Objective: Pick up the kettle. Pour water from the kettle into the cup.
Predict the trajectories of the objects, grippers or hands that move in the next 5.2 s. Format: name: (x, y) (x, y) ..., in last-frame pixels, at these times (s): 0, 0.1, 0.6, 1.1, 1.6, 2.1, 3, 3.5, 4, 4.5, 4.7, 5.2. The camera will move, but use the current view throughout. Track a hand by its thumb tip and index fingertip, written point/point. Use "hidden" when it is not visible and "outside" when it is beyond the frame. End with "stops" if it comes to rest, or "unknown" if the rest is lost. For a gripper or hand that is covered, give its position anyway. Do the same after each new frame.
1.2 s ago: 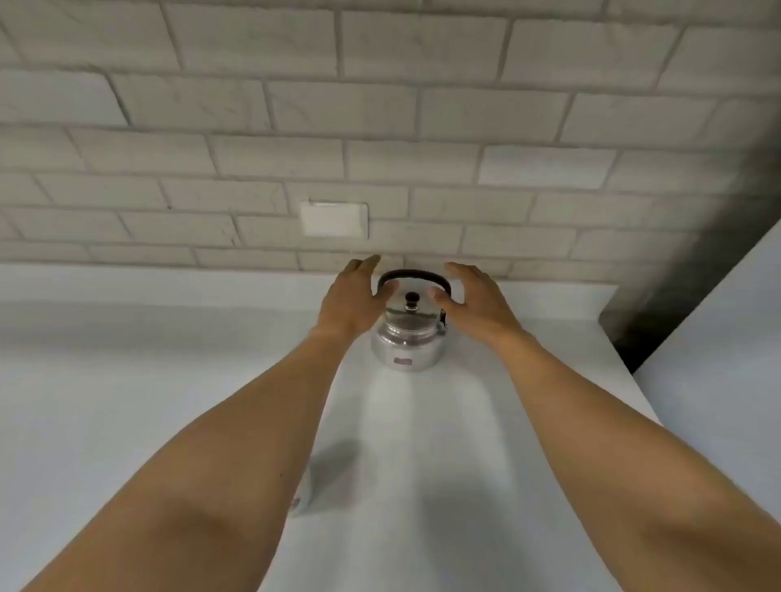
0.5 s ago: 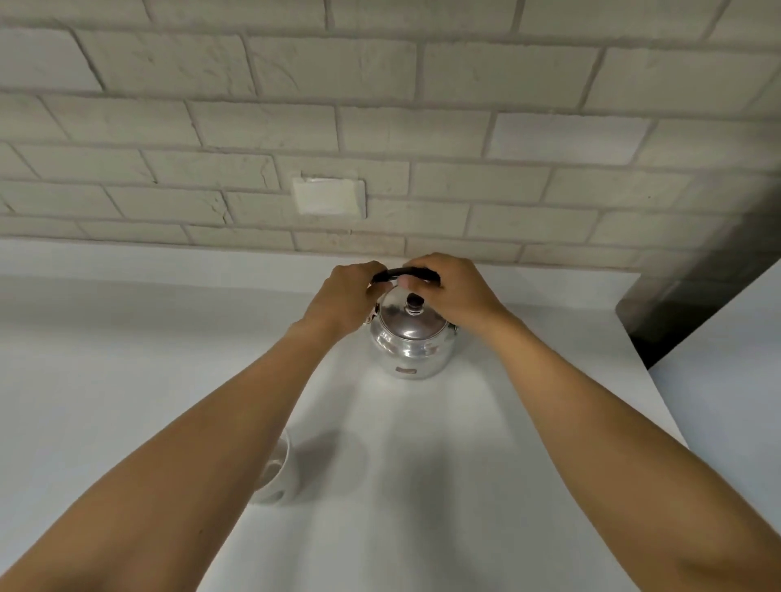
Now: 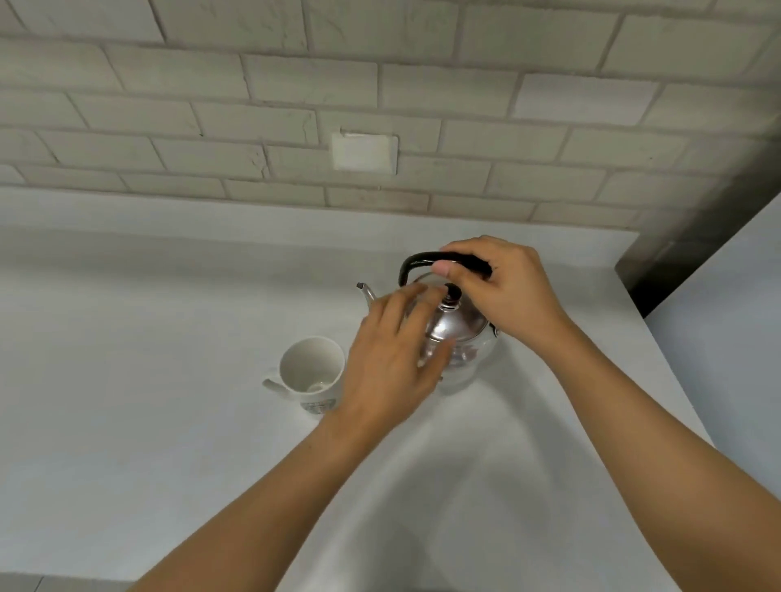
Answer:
silver kettle with black handle: (447, 330) (446, 342) (444, 369) (432, 362) (430, 349) (429, 339) (434, 343) (431, 341) (431, 336) (428, 335) (424, 335) (435, 349)
left hand: (448, 340)/(436, 295) (458, 368)/(436, 312) (454, 390)/(419, 325) (431, 371)/(391, 317) (422, 355)/(394, 308) (416, 341)/(391, 299) (415, 343)/(393, 298) (414, 336)/(391, 301) (411, 330)/(391, 296) (405, 329)/(385, 295) (403, 331)/(382, 294) (414, 355)/(400, 319)
right hand: (440, 262)/(437, 251) (438, 277)/(436, 265) (417, 308)/(414, 295) (347, 310)/(344, 284) (314, 310)/(312, 300) (299, 302)/(302, 293) (297, 305)/(295, 288) (296, 305)/(300, 288) (299, 300)/(307, 285) (294, 299)/(302, 283) (291, 299)/(301, 283) (338, 293)/(337, 272)

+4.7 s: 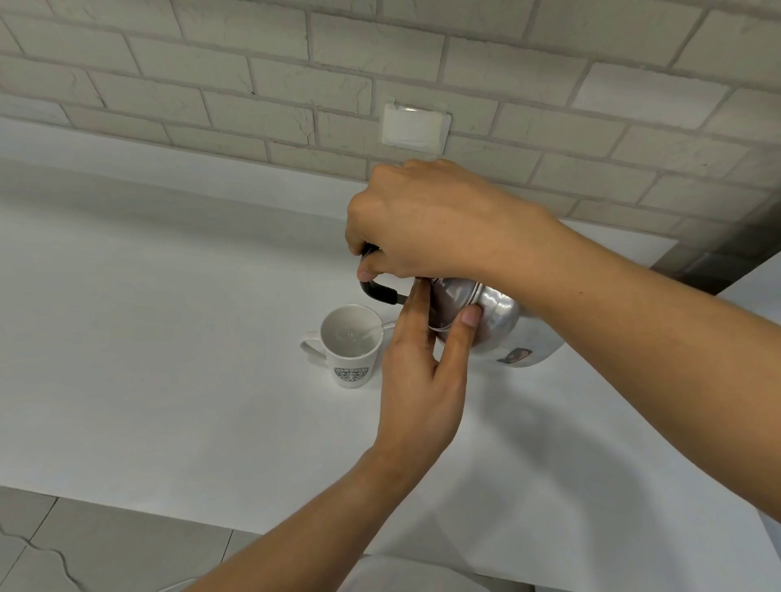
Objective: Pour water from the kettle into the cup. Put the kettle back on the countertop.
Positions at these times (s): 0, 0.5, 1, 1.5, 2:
silver kettle with black handle: (483, 309) (488, 325) (494, 328) (474, 261) (462, 243)
left hand: (469, 300)/(457, 261) (471, 327)/(456, 291) (452, 271)/(457, 248) (440, 208)/(444, 204) (436, 197)/(440, 195)
right hand: (357, 259)/(366, 245) (408, 257)/(404, 237) (495, 267)/(498, 249) (520, 229)/(519, 221) (501, 227)/(496, 228)

